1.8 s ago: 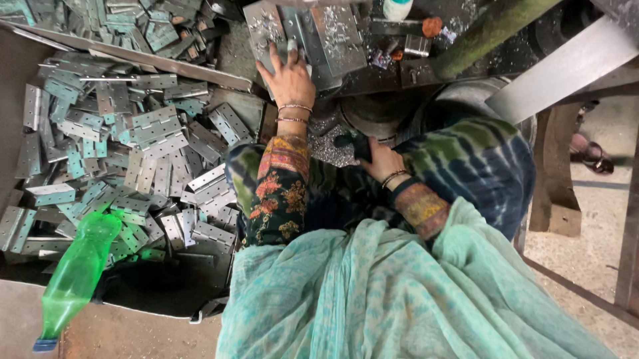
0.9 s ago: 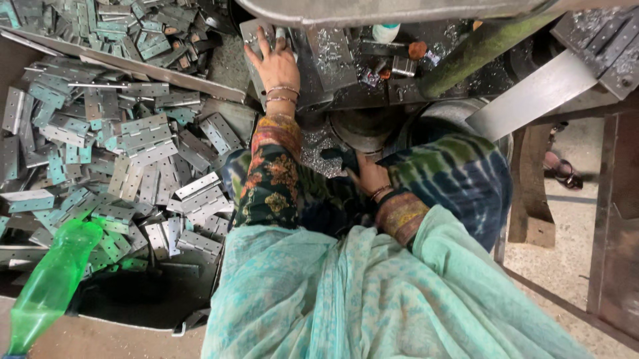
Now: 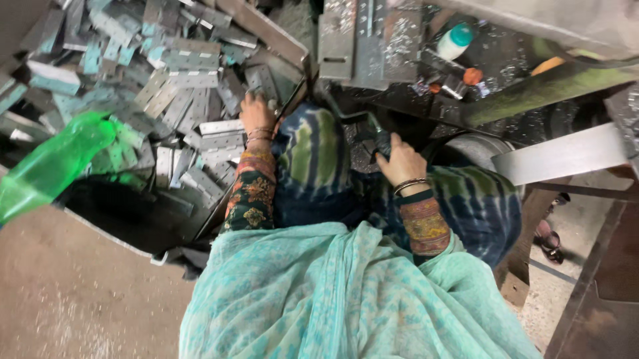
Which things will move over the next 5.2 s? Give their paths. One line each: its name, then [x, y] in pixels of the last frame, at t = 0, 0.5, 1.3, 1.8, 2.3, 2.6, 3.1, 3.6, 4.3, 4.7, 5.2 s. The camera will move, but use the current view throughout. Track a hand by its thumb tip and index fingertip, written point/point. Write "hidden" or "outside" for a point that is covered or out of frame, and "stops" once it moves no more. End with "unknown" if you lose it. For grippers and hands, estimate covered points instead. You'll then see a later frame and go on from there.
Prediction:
steel hinge with holes: [262, 83] [257, 72] [258, 47] [367, 52] [368, 54] [370, 50] [350, 35] [327, 19] [314, 38] [319, 43] [310, 39]
bent lever with black wrapped grip: [383, 145] [387, 135] [385, 135] [385, 141] [386, 143] [385, 143] [380, 157] [365, 148] [353, 146] stops
left hand: [269, 105]/[262, 96] [266, 81]/[236, 62] [262, 59]/[260, 24] [365, 93]/[369, 75] [361, 90]/[369, 73] [359, 87]/[368, 71] [341, 83]/[350, 65] [325, 68]/[341, 51] [313, 83]/[328, 64] [321, 83]/[318, 58] [314, 77]/[311, 62]
right hand: [378, 156]/[395, 135] [379, 149]/[395, 134] [377, 150]/[393, 133] [379, 151]/[395, 132] [380, 158]/[397, 137] [380, 160]/[397, 143] [376, 171]/[386, 156] [362, 165]/[371, 147] [352, 160]/[361, 141] [355, 163]/[362, 144] [357, 163]/[363, 148]

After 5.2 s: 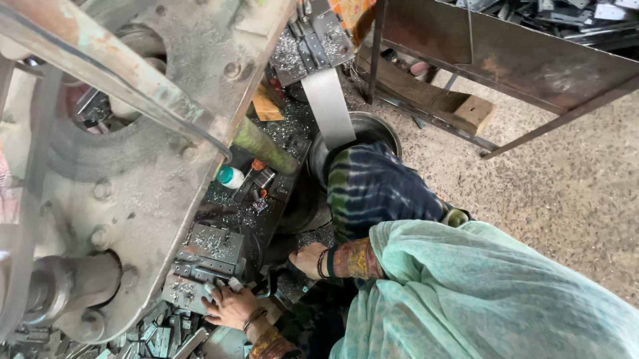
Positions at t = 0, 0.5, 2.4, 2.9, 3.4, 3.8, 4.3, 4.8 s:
steel hinge with holes: [208, 276] [208, 276] hidden [200, 267] [200, 267] [199, 268] [196, 265] [203, 263]
bent lever with black wrapped grip: [297, 264] [296, 261] [304, 253] [301, 253] [294, 255] stops
right hand: [310, 267]/[299, 256] [307, 264]/[300, 255] [318, 261]/[294, 247] [316, 259]/[292, 245] [564, 180]/outside [420, 196]/[430, 105] outside [465, 178]/[401, 173]

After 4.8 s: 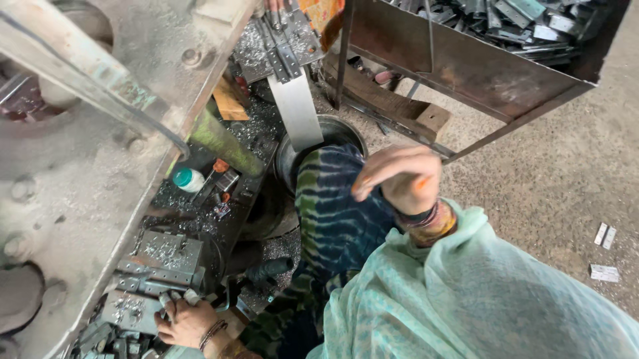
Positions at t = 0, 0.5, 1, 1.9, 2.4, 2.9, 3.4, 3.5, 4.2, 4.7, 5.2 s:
steel hinge with holes: [163, 288] [159, 300] [157, 301] [158, 296] [160, 287] [160, 284] [155, 295] [154, 296] [173, 296] [178, 296] [178, 277]
left hand: [186, 296]/[178, 300] [180, 306]/[174, 307] [179, 306]/[171, 310] [184, 306]/[173, 305] [181, 289]/[176, 296] [184, 292]/[179, 295] [183, 300]/[178, 305] [179, 306]/[175, 309] [198, 301]/[186, 302] [199, 303]/[189, 302] [206, 289]/[190, 283]
right hand: [427, 185]/[366, 182] [301, 236]/[289, 232] [301, 221]/[284, 223] [299, 213]/[282, 217] [304, 202]/[289, 207] [348, 220]/[337, 187] [330, 196]/[335, 156] [332, 193]/[335, 156] [357, 225]/[353, 180] [355, 201]/[359, 163] [369, 171]/[362, 162]

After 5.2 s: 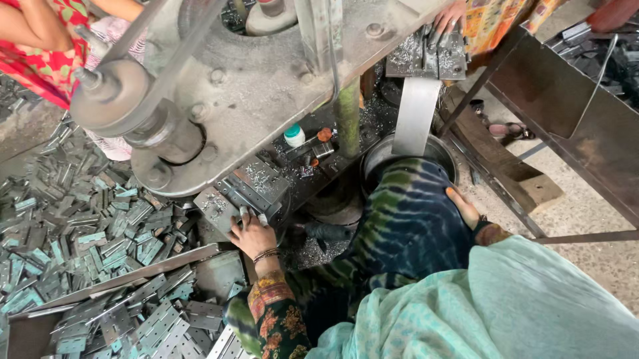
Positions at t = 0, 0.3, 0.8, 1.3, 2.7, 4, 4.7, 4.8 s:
steel hinge with holes: [243, 202] [232, 200] [251, 198] [228, 191] [230, 197] [228, 222] [239, 222] [239, 223]
left hand: [259, 224]/[248, 212] [252, 218]/[242, 209] [263, 215]/[254, 205] [245, 211]/[237, 200] [250, 221]/[240, 212] [242, 244]/[236, 240] [251, 239]/[246, 237] [251, 239]/[246, 238]
right hand: [446, 187]/[439, 179] [443, 211]/[450, 194] [493, 223]/[355, 165] [445, 219]/[353, 211] [424, 227]/[437, 191] [421, 234]/[416, 204] [430, 233]/[424, 202] [429, 234]/[423, 203]

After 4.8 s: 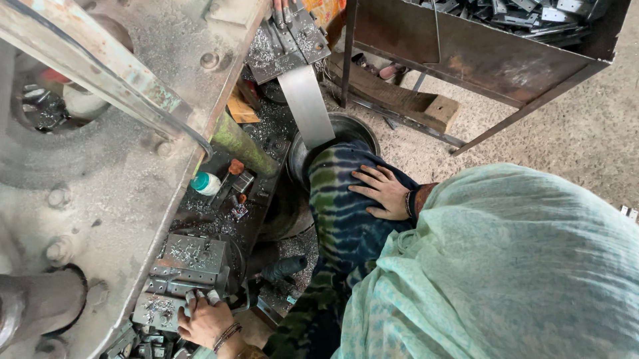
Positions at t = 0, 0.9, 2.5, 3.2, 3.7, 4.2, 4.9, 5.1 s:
steel hinge with holes: [189, 289] [189, 289] [180, 284] [180, 275] [180, 269] [184, 268] [189, 268] [190, 267]
left hand: [209, 299]/[204, 300] [213, 304]/[204, 299] [200, 290]/[190, 288] unknown
right hand: [369, 211]/[349, 187] [368, 217]/[350, 195] [364, 170]/[356, 145] [367, 193]/[353, 166] [368, 197]/[353, 171] [376, 195]/[362, 170] [380, 191]/[367, 166] [380, 191]/[367, 166]

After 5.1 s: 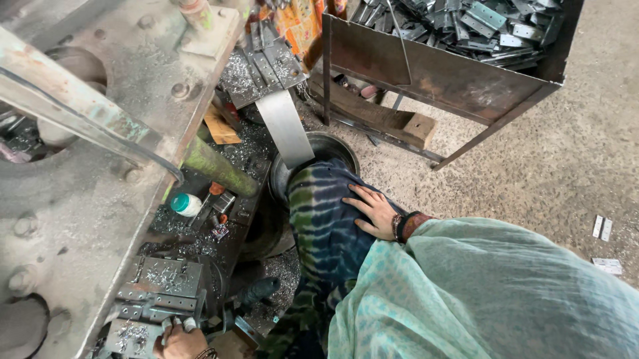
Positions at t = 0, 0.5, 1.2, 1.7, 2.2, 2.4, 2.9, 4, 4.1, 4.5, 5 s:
steel hinge with holes: [169, 315] [173, 323] [179, 333] [175, 339] [170, 326] [169, 328] [168, 328] [171, 333] [170, 329] [178, 319] [160, 303]
bent lever with black wrapped grip: [260, 291] [260, 291] [260, 291] [260, 291] [260, 291] [260, 291] [260, 291] [260, 291] [260, 291] [260, 291] [227, 312]
right hand: [358, 222]/[344, 199] [407, 143]/[414, 110] [359, 185]/[344, 172] [347, 259]/[326, 244] [346, 251]/[327, 236] [345, 249]/[326, 235] [344, 247]/[326, 234] [344, 246]/[326, 234] [344, 243]/[326, 232] [314, 250]/[302, 239] [253, 304]/[234, 281]

